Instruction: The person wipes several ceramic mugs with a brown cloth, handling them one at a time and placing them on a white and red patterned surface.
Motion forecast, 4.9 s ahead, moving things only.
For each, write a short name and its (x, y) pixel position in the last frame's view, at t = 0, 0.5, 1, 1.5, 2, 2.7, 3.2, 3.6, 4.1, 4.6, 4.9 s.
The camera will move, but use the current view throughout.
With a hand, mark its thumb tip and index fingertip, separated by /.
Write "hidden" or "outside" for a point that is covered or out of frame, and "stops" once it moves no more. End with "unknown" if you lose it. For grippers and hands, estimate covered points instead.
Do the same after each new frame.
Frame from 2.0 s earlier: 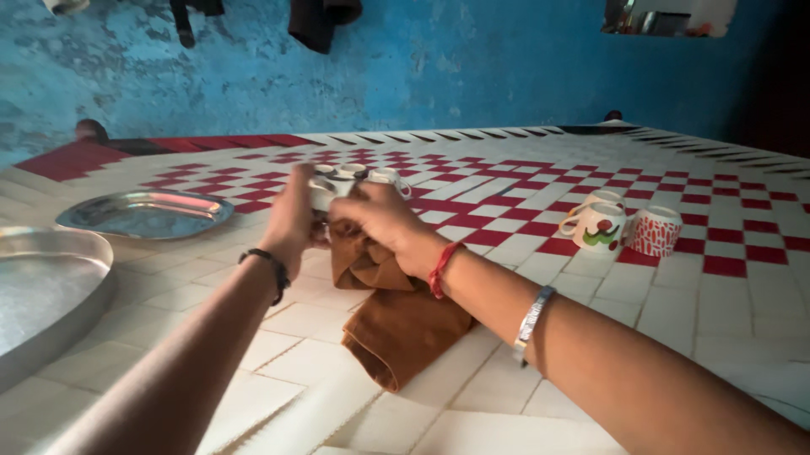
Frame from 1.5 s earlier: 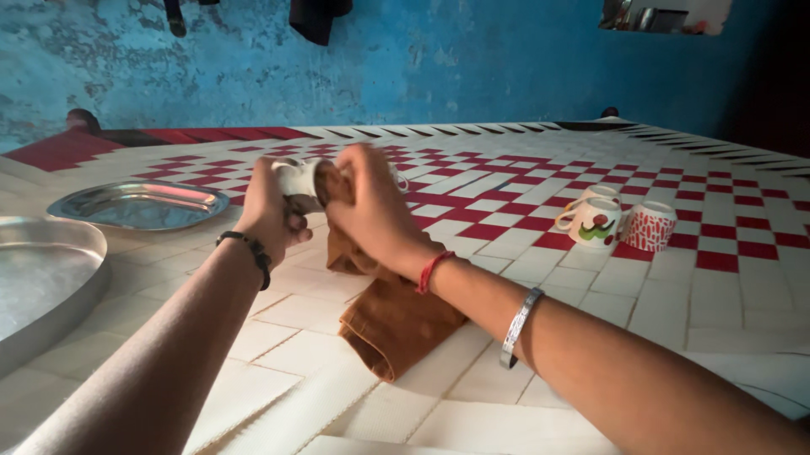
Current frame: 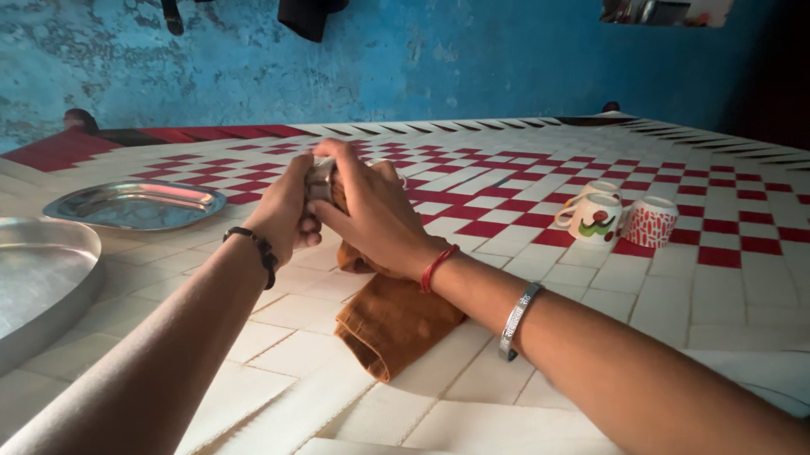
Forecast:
white patterned ceramic mug: (321, 182) (305, 189) (306, 175) (327, 192) (316, 192) (310, 192) (329, 168) (319, 188) (300, 184) (320, 179) (333, 176)
left hand: (307, 154)/(321, 189) (289, 160)/(307, 187) (286, 148)/(304, 174) (312, 158)/(335, 195) (308, 153)/(312, 201) (301, 158)/(319, 178) (316, 145)/(322, 170) (314, 155)/(315, 192) (294, 141)/(280, 172) (326, 184)/(310, 163) (333, 190)/(325, 162)
right hand: (312, 205)/(319, 146) (331, 229)/(327, 208) (310, 211)/(309, 198) (325, 211)/(327, 207) (323, 227)/(331, 206) (299, 220)/(332, 203) (318, 184)/(332, 195) (337, 223)/(337, 207) (328, 212)/(341, 193) (326, 184)/(321, 160) (343, 170)/(341, 149)

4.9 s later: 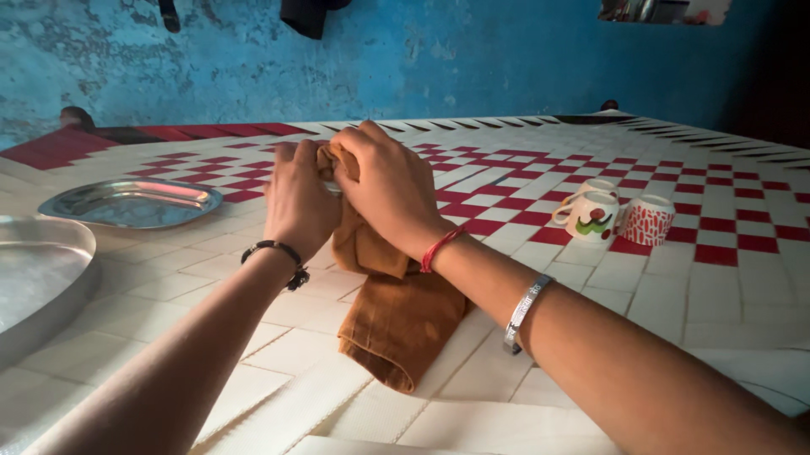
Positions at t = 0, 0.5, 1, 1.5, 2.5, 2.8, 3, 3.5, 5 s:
white patterned ceramic mug: (327, 174) (315, 174) (303, 173) (338, 171) (298, 168) (321, 171) (336, 173) hidden (298, 163)
left hand: (326, 188)/(318, 160) (316, 189)/(292, 161) (335, 196)/(294, 157) (346, 188)/(325, 154) (318, 187)/(287, 152) (323, 188)/(315, 161) (341, 194)/(322, 157) (311, 184)/(301, 156) (310, 183)/(291, 153)
right hand: (336, 168)/(333, 147) (303, 182)/(300, 163) (325, 179)/(323, 165) (350, 155)/(350, 143) (321, 178)/(321, 164) (326, 164)/(324, 150) (350, 158)/(350, 149) (312, 177)/(309, 158) (313, 180)/(311, 164)

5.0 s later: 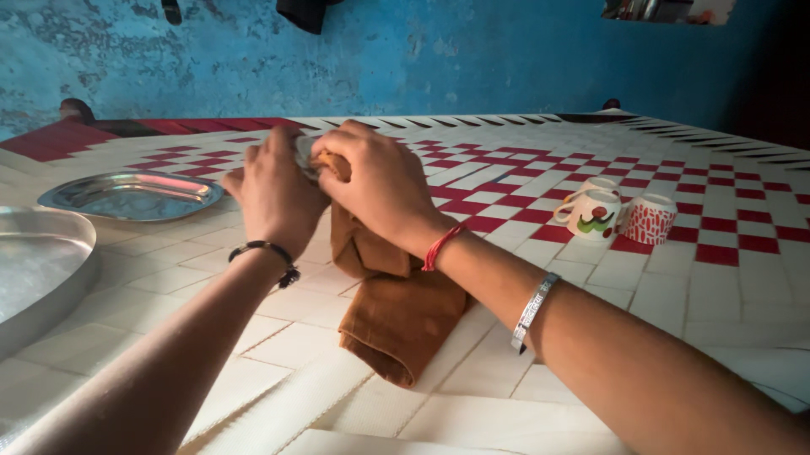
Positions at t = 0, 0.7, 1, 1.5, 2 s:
white patterned ceramic mug: (305, 157) (297, 157) (336, 170) (311, 156) (338, 162)
brown cloth: (392, 284) (394, 283) (395, 278) (402, 265) (400, 263)
left hand: (317, 177)/(298, 146) (323, 177)/(286, 137) (339, 184)/(326, 155) (351, 146)/(299, 139) (367, 136)/(337, 148)
right hand: (321, 174)/(319, 157) (324, 172)/(324, 154) (340, 149)/(340, 135) (352, 129)/(345, 131) (372, 123)/(377, 119)

